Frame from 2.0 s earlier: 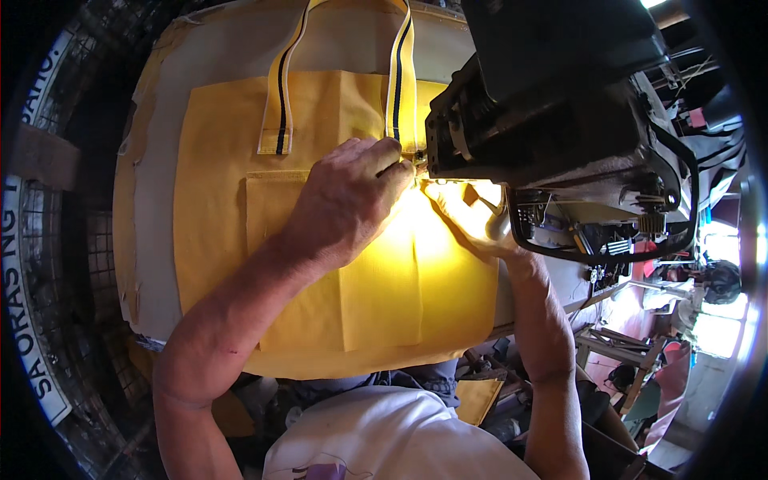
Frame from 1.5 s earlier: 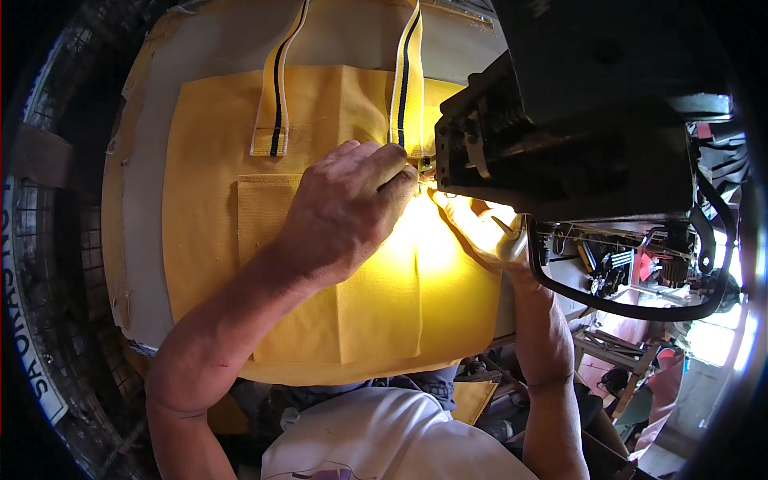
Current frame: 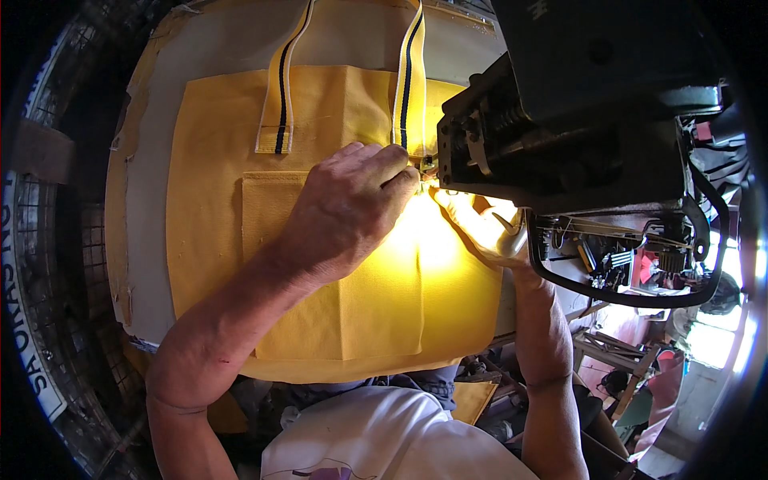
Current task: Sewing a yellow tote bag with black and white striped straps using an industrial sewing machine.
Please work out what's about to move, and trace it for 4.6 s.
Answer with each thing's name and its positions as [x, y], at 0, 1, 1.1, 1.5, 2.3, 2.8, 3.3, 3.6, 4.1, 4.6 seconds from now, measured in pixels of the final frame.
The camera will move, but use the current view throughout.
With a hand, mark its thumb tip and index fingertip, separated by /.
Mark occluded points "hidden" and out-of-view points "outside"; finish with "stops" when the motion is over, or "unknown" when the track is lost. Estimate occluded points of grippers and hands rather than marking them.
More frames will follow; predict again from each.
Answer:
yellow tote bag panel with pocket and striped strap: [335, 224] [336, 225] [337, 225] [344, 228] [352, 228] [352, 235] [348, 241] stops
black sewing machine handwheel: hidden hidden hidden hidden [702, 231] [702, 231] [684, 210] [686, 215] [695, 225] [695, 225]
left hand: [404, 196]/[408, 183] [410, 194]/[415, 182] [409, 198]/[417, 179] [406, 233]/[425, 212] [379, 200]/[405, 179] [395, 248]/[413, 227] [399, 253]/[409, 227] [397, 254]/[405, 226] [408, 247]/[416, 223] [402, 249]/[413, 228]
right hand: [470, 248]/[469, 220] [463, 220]/[455, 195] [460, 217]/[451, 192] [459, 247]/[448, 229] [437, 216]/[457, 225] [491, 378]/[492, 334] [675, 180]/[680, 158] [682, 197]/[686, 183] [608, 261]/[630, 249] unknown

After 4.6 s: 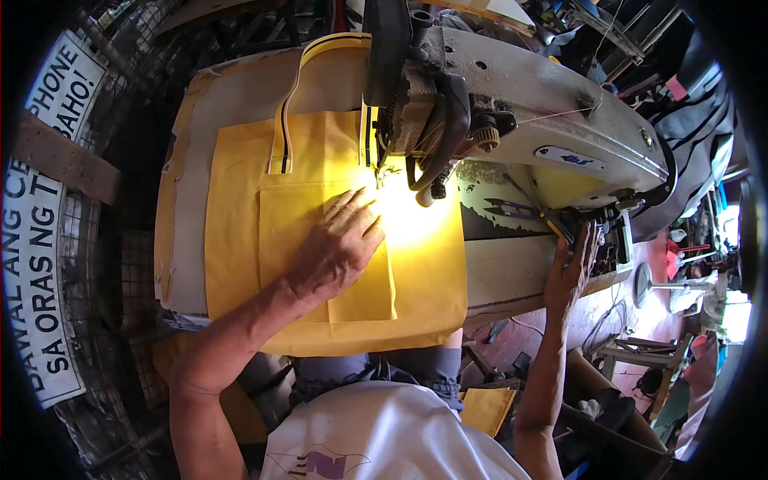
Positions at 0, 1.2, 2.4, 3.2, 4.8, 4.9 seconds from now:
left hand: [376, 236]/[382, 218] [377, 237]/[381, 220] [375, 229]/[380, 214] [376, 232]/[379, 218] [369, 228]/[374, 215] [358, 217]/[364, 201]

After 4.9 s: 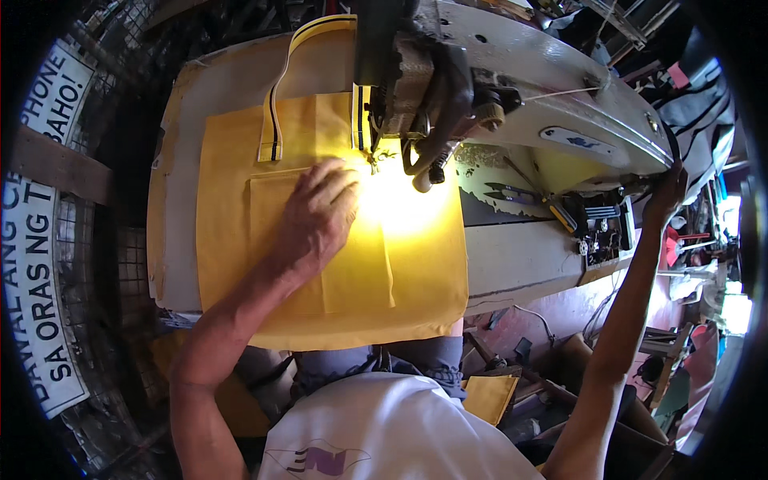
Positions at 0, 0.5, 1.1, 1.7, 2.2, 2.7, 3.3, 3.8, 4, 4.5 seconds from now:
yellow tote bag panel with pocket and striped strap: [326, 221] [331, 234] [330, 238] [329, 240] [329, 238] [320, 238] [324, 240] [325, 232] stops
left hand: [353, 204]/[359, 187] [304, 228]/[300, 196] [358, 288]/[366, 278] [326, 273]/[332, 258] [310, 255]/[308, 241] [275, 231]/[270, 209] [274, 230]/[270, 210] [373, 225]/[379, 204] [371, 225]/[377, 202] [371, 224]/[377, 192]
right hand: [677, 165]/[667, 163] [521, 271]/[527, 257] [400, 211]/[391, 195] [372, 251]/[358, 236] [396, 301]/[385, 281] [396, 295]/[388, 284] [391, 297]/[391, 284] [393, 304]/[388, 284] [393, 309]/[389, 287] [396, 311]/[390, 289]

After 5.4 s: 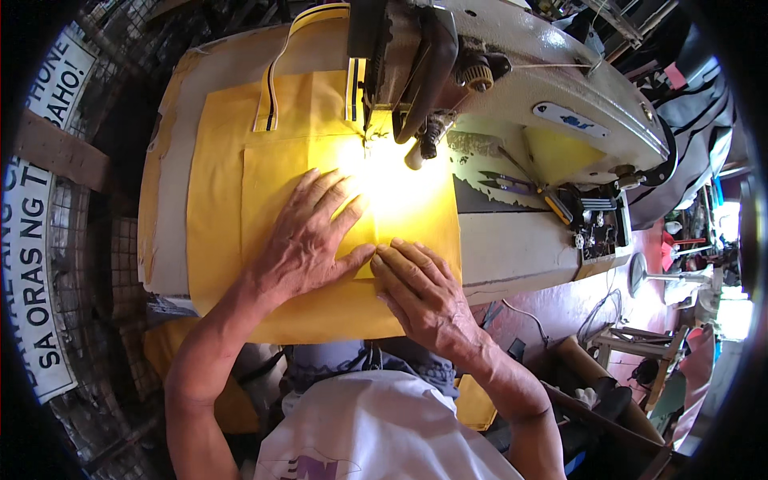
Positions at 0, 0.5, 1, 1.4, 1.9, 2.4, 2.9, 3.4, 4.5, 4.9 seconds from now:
yellow tote bag panel with pocket and striped strap: [319, 206] [318, 191] [319, 180] [317, 179] [317, 178] [317, 179] [319, 179] [315, 170] [312, 157] [312, 157]
left hand: [370, 244]/[362, 194] [361, 228]/[360, 188] [359, 215]/[362, 179] [357, 216]/[364, 182] [363, 210]/[356, 166] [359, 206]/[366, 188] [319, 198]/[322, 165] [359, 223]/[362, 184] [325, 215]/[328, 184] [323, 211]/[328, 187]
right hand: [386, 294]/[381, 260] [380, 276]/[376, 238] [381, 265]/[379, 221] [379, 262]/[378, 218] [379, 261]/[378, 216] [379, 261]/[377, 217] [379, 259]/[378, 217] [386, 261]/[379, 220] [372, 210]/[373, 190] [375, 209]/[370, 186]

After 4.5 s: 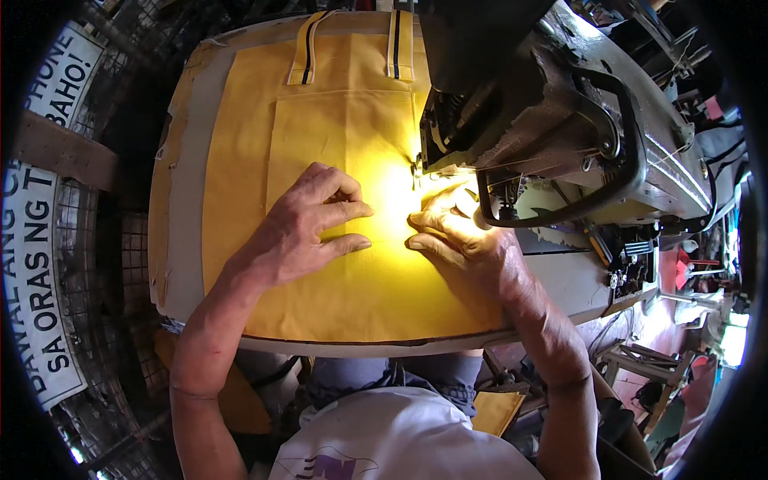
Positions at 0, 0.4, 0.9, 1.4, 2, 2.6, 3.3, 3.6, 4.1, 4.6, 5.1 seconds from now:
left hand: [362, 246]/[368, 213] [361, 242]/[368, 217] [347, 232]/[367, 216] [356, 233]/[373, 217] [360, 229]/[395, 218] [348, 208]/[385, 150] [331, 227]/[337, 220] [329, 228]/[337, 221] [388, 241]/[409, 222] [389, 256]/[406, 220] [381, 235]/[397, 210]
right hand: [416, 246]/[419, 223] [419, 243]/[416, 219] [445, 243]/[418, 212] [438, 246]/[419, 225] [461, 229]/[449, 208] [455, 243]/[427, 226] [461, 241]/[430, 225] [458, 243]/[428, 225] [446, 248]/[430, 231] [453, 248]/[428, 221] [686, 233]/[694, 198]

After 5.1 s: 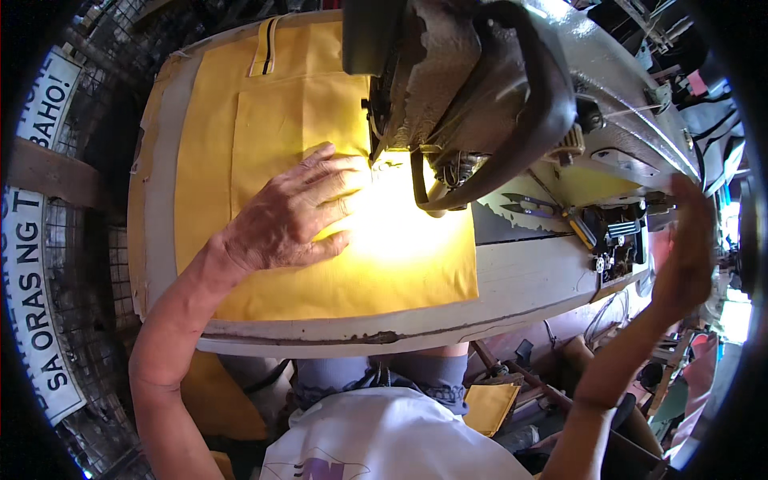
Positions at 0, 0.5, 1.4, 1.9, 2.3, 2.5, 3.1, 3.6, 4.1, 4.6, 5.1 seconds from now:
yellow tote bag panel with pocket and striped strap: [314, 166] [313, 152] [313, 154] [312, 151] [313, 158] [314, 155] [322, 241] [328, 249] [332, 261] [346, 281] [338, 262]
left hand: [345, 232]/[359, 206] [346, 220]/[364, 180] [346, 212]/[364, 150] [347, 210]/[362, 151] [349, 202]/[360, 148] [330, 134]/[345, 95] [305, 267]/[277, 220] [322, 274]/[294, 230] [378, 320]/[387, 299] [255, 244]/[278, 227] [256, 242]/[273, 228]
right hand: [674, 209]/[680, 171] [686, 120]/[680, 98] [708, 187]/[712, 166] [697, 188]/[705, 167] [668, 199]/[671, 189] [670, 205]/[677, 200] [522, 221]/[523, 201] [529, 205]/[535, 189] [441, 310]/[439, 299] [435, 279]/[431, 262] [358, 192]/[347, 172]

